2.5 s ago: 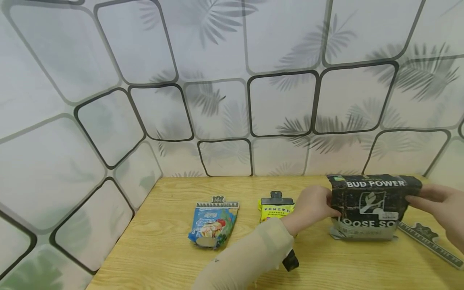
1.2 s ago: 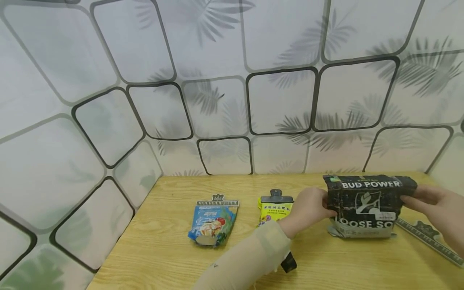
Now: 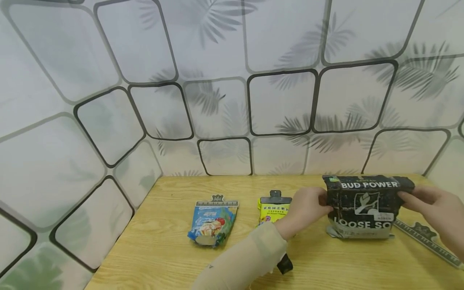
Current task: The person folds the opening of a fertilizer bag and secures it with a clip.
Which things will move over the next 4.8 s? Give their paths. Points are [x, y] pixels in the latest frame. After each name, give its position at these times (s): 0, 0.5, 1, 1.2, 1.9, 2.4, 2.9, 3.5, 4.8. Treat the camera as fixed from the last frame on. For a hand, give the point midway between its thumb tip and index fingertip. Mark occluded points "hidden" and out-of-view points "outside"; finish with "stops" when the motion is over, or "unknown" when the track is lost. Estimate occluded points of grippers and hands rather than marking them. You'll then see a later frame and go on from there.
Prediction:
left hand: [330, 206] [332, 198] [329, 192] [327, 188] [328, 185] [329, 187] [329, 188] [329, 188] [328, 199]
right hand: [396, 193] [399, 190] [402, 189] [405, 182] [395, 183] [393, 184] [397, 190] [398, 193] [400, 194]

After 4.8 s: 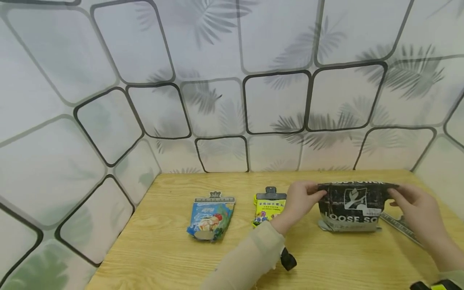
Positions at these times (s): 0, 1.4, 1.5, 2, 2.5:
right hand: [387, 190] [385, 195] [385, 194] [390, 194] [396, 195]

